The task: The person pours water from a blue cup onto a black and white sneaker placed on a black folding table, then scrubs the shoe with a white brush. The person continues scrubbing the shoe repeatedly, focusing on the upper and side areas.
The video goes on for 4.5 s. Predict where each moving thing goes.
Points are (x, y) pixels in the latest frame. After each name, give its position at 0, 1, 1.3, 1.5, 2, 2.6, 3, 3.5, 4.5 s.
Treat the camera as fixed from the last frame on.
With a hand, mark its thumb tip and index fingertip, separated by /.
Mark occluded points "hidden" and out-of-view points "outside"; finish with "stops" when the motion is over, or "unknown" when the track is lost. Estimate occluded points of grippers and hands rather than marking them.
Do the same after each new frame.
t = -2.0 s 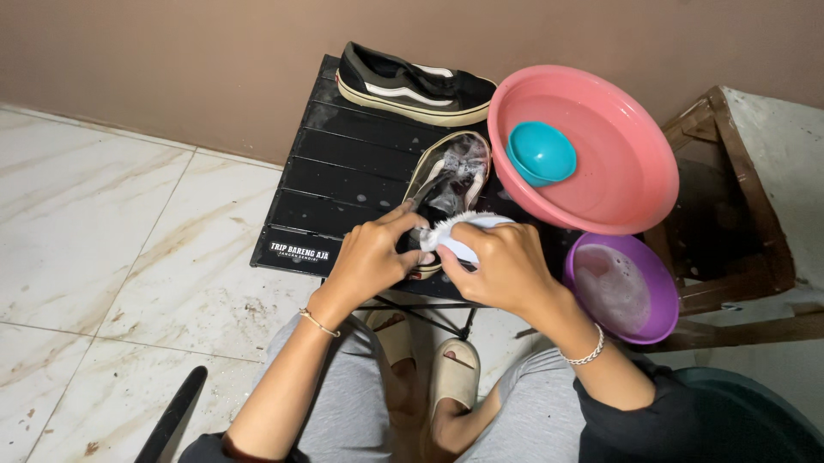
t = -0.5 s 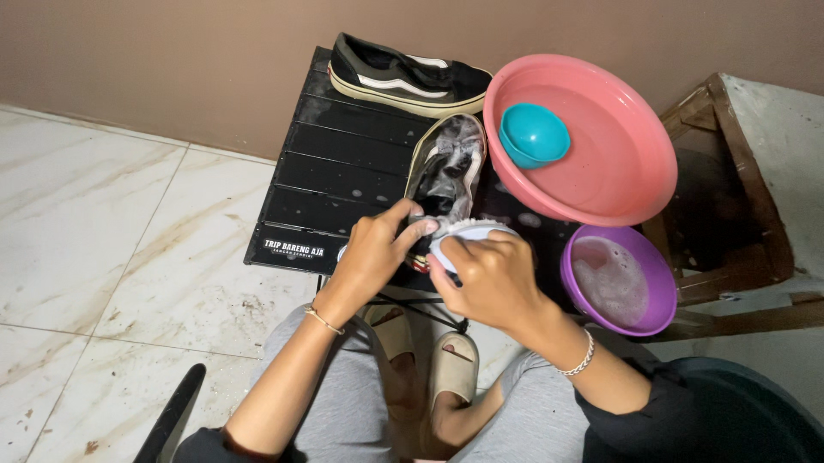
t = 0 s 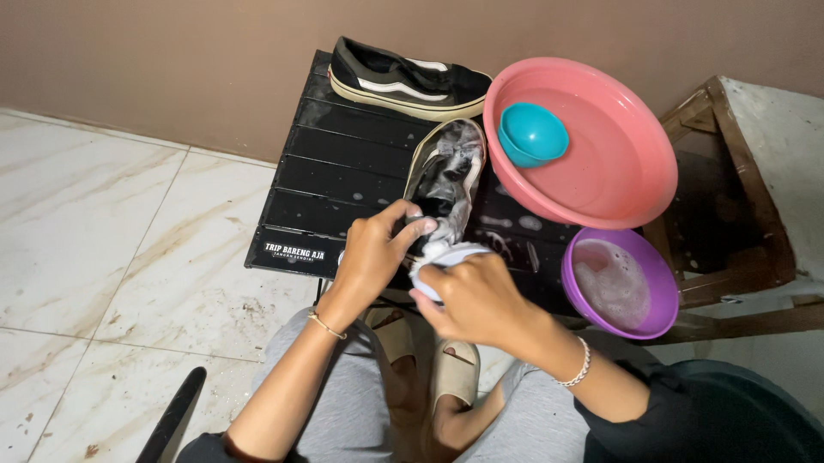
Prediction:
white scrub brush: (448, 265) (438, 268) (437, 260) (451, 253) (432, 267) (465, 237) (449, 254) (456, 237) (455, 232)
left hand: (427, 226)/(422, 222) (417, 225)/(424, 224) (418, 226)/(423, 224) (414, 226)/(421, 222) (410, 234)/(417, 229) (417, 242)/(419, 238) (414, 259)/(409, 241) (407, 244)/(398, 235) (397, 243)/(393, 232)
right hand: (416, 295)/(429, 284) (410, 305)/(420, 293) (404, 298)/(415, 296) (417, 277)/(436, 282) (404, 300)/(417, 298) (442, 255)/(460, 259) (440, 268)/(458, 271) (442, 261)/(464, 262) (442, 257)/(458, 258)

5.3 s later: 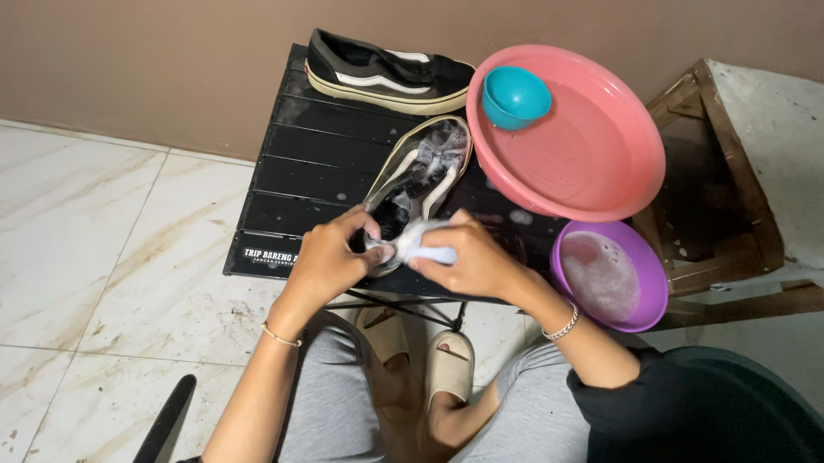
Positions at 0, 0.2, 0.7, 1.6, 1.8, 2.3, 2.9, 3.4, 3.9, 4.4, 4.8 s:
black and white sneaker: (412, 193) (414, 193) (413, 192) (413, 192) (411, 193) (413, 192) (395, 197) (390, 204) (392, 204) stops
white scrub brush: (426, 244) (424, 241) (411, 249) (412, 240) (410, 236) (435, 222) (436, 213) (422, 209) (423, 215) (426, 211) (436, 201)
left hand: (383, 252)/(379, 239) (386, 253)/(382, 237) (375, 225)/(382, 231) (376, 210)/(380, 216) (377, 208)/(380, 214) (393, 271)/(386, 240) (348, 236)/(337, 233) (345, 233)/(326, 243) (346, 236)/(331, 241) (348, 236)/(333, 241) (359, 237)/(356, 232)
right hand: (415, 267)/(428, 265) (416, 257)/(432, 255) (398, 265)/(413, 266) (398, 248)/(417, 253) (391, 250)/(408, 253) (423, 227)/(443, 234) (431, 221)/(437, 223) (397, 252)/(411, 258) (402, 246)/(422, 255) (401, 248)/(421, 257) (413, 228)/(430, 237)

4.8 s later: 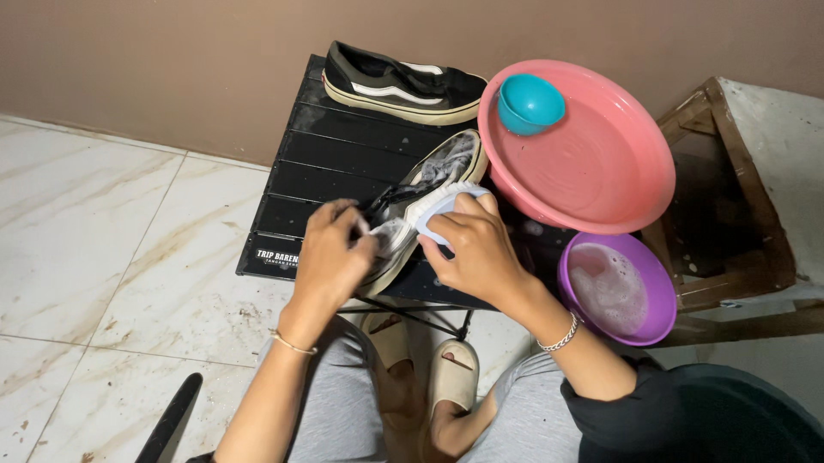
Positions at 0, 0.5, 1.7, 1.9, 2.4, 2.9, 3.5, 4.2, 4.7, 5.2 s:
white scrub brush: (445, 210) (434, 227) (456, 202) (426, 244) (447, 218) (444, 220) (415, 252) (424, 237) (424, 253) (426, 248)
left hand: (370, 243)/(366, 238) (387, 246)/(381, 233) (383, 237)/(385, 222) (381, 238)/(384, 222) (385, 236)/(391, 218) (367, 226)/(377, 211) (378, 254)/(383, 242) (379, 267)/(382, 251) (386, 271)/(389, 245) (385, 271)/(393, 241)
right hand: (423, 235)/(439, 245) (415, 256)/(432, 265) (435, 230)/(452, 238) (414, 260)/(428, 262) (428, 220)/(441, 225) (434, 226)/(446, 224) (410, 259)/(415, 254) (424, 244)/(433, 243) (413, 255)/(419, 249) (413, 246)/(419, 245)

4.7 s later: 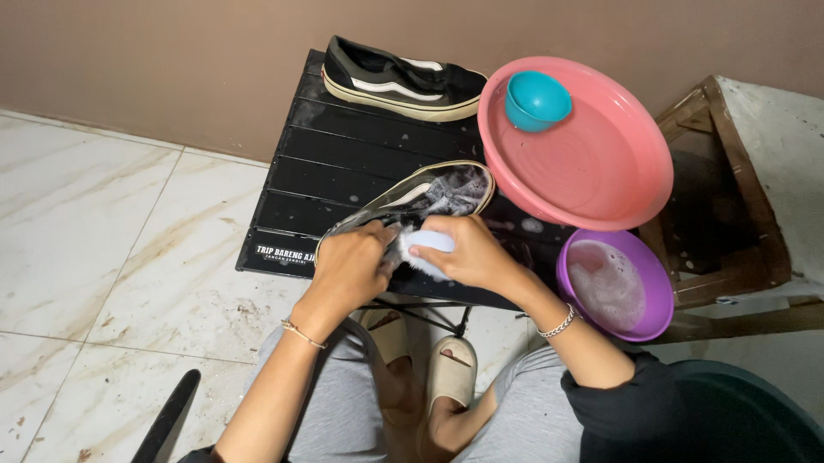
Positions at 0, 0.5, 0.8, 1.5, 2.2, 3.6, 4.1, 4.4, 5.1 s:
white scrub brush: (426, 247) (429, 242) (430, 240) (443, 223) (444, 221) (423, 257) (445, 229) (438, 240) (450, 220)
right hand: (415, 249)/(421, 244) (415, 240)/(421, 239) (421, 234)/(425, 233) (435, 227)/(446, 228) (432, 224)/(440, 223) (408, 265)/(417, 261) (440, 235)/(451, 233) (430, 248)/(437, 243) (441, 224)/(453, 224)

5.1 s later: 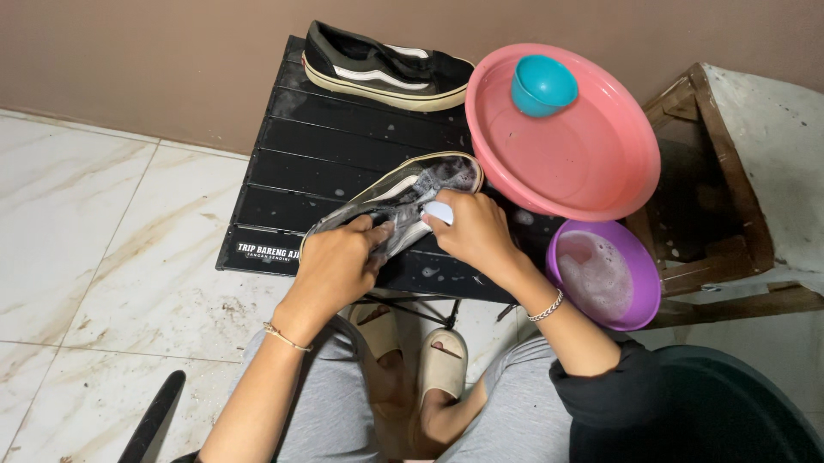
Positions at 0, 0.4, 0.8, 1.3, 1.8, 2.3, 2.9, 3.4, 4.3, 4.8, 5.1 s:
black and white sneaker: (391, 211) (392, 211) (387, 215) (379, 207) (373, 208) (375, 204) (379, 205) (380, 217) stops
white scrub brush: (438, 213) (431, 237) (443, 208) (449, 174) (438, 185) (409, 208) (458, 177) (431, 227) (417, 230) (432, 215) (434, 211)
left hand: (374, 259)/(385, 233) (374, 260)/(386, 232) (382, 244)/(380, 233) (362, 209)/(360, 202) (347, 203)/(345, 198) (348, 201)/(346, 198) (357, 202)/(355, 200) (362, 223)/(362, 218) (379, 243)/(375, 224) (377, 245)/(375, 232) (376, 247)/(380, 228)
right hand: (429, 217)/(441, 218) (418, 231)/(423, 229) (433, 214)/(443, 212) (424, 217)/(431, 221) (409, 227)/(419, 231) (386, 248)/(397, 250) (426, 210)/(436, 214) (416, 226)/(429, 234) (407, 232)/(418, 236) (420, 220)/(431, 217) (421, 216)/(431, 213)

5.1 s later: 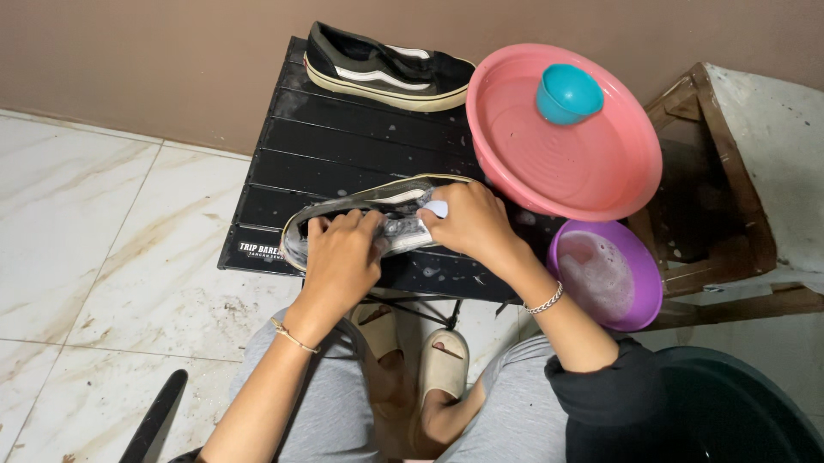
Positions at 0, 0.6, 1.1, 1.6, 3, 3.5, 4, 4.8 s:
black and white sneaker: (385, 220) (384, 220) (386, 219) (387, 220) (400, 230) stops
white scrub brush: (435, 210) (449, 206) (430, 232) (456, 210) (473, 222) (512, 201) (454, 213) (451, 217)
left hand: (377, 246)/(382, 227) (379, 245)/(382, 229) (385, 246)/(381, 228) (387, 243)/(382, 231) (392, 213)/(383, 215) (389, 211)/(383, 213) (387, 205)/(381, 209) (385, 202)/(378, 204)
right hand: (423, 214)/(433, 212) (438, 213)/(446, 207) (416, 235)/(420, 229) (447, 214)/(456, 209) (460, 255)/(457, 251) (481, 228)/(488, 232) (421, 259)/(432, 264) (417, 259)/(430, 265)

